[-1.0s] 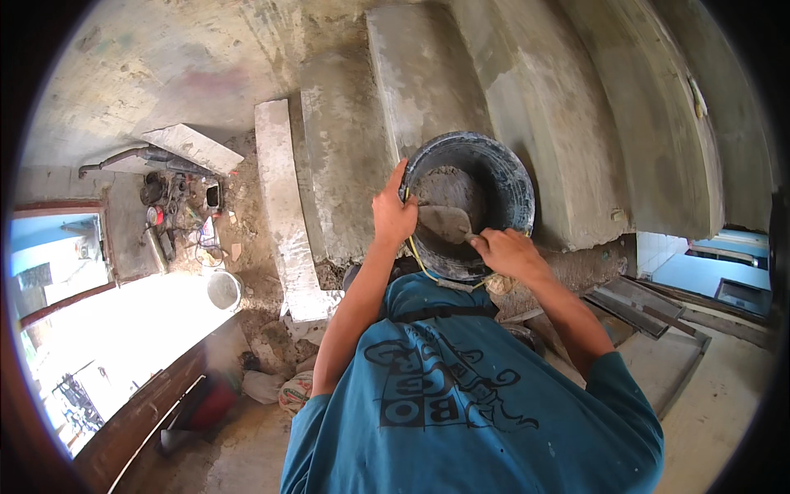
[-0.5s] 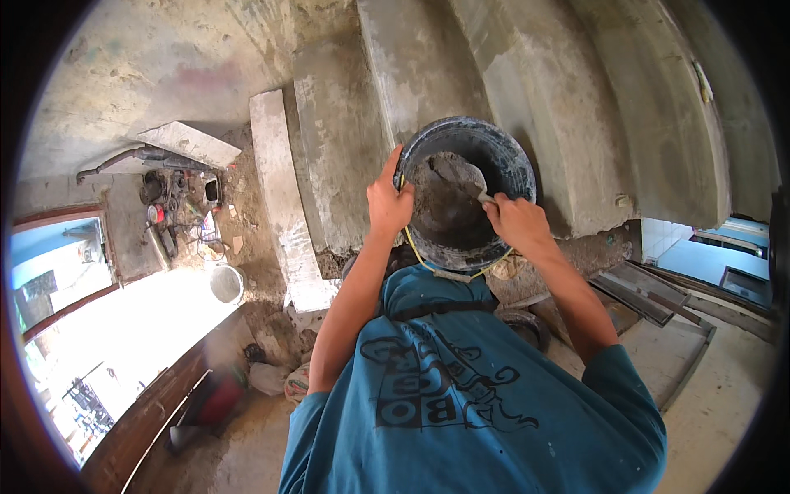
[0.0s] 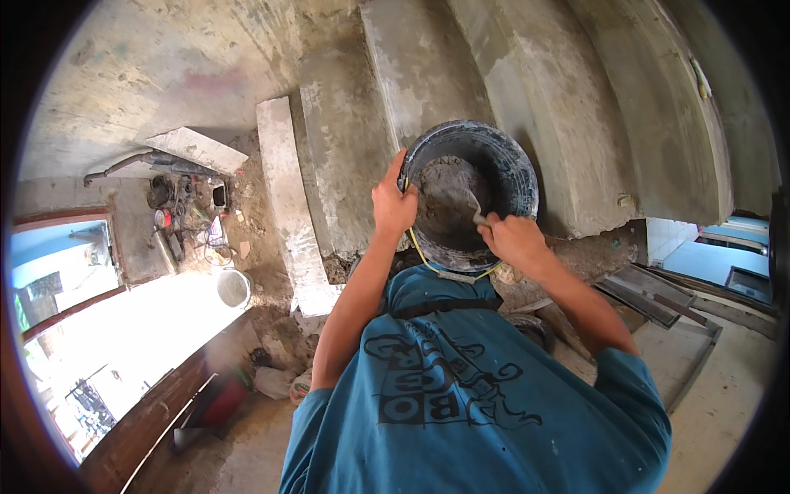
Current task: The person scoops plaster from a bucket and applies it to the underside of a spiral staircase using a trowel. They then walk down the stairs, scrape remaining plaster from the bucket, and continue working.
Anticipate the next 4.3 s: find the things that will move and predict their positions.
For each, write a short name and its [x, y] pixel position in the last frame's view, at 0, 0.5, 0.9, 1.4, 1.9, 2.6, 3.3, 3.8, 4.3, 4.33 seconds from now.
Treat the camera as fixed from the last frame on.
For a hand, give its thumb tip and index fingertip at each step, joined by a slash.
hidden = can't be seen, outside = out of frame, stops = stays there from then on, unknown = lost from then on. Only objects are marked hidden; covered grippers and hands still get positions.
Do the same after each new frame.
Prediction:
metal trowel with wooden handle: [472, 207] [475, 207] [481, 199] [474, 223] [475, 234] [488, 210] [486, 208] [496, 210] [489, 224] [492, 219]
right hand: [487, 223]/[500, 224] [488, 226]/[501, 223] [493, 228]/[508, 226] [491, 233]/[507, 226] [496, 242]/[510, 238] [502, 233]/[517, 226] [497, 238]/[512, 232] [504, 241]/[519, 234] stops

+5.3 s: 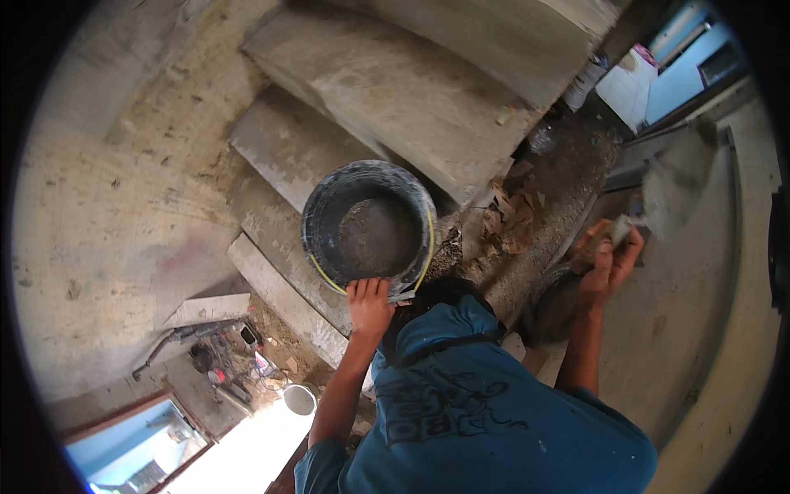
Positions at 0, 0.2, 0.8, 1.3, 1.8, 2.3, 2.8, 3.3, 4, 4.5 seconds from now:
black plastic bucket: [369, 230] [362, 222] [480, 249] [581, 198] [557, 166] [566, 153] [571, 140] [550, 180] [586, 151] [646, 122]
metal trowel with wooden handle: [648, 212] [603, 257] [597, 310] [649, 273] [620, 190] [617, 178] [658, 148] [577, 10] outside outside
left hand: [386, 301]/[387, 281] [371, 287]/[373, 273] [417, 328]/[398, 306] [543, 175]/[534, 184] [518, 145]/[511, 158] [539, 131]/[529, 144] [559, 130]/[546, 146] [548, 186]/[539, 200] [596, 172]/[588, 171] [648, 142]/[644, 127]
right hand: [601, 244]/[605, 224] [592, 258]/[588, 262] [579, 318]/[569, 324] [642, 296]/[628, 288] [616, 209]/[606, 220] [619, 188]/[606, 203] [653, 167]/[644, 171] [609, 48]/[603, 28] [608, 147]/[612, 158] [653, 137]/[652, 140]

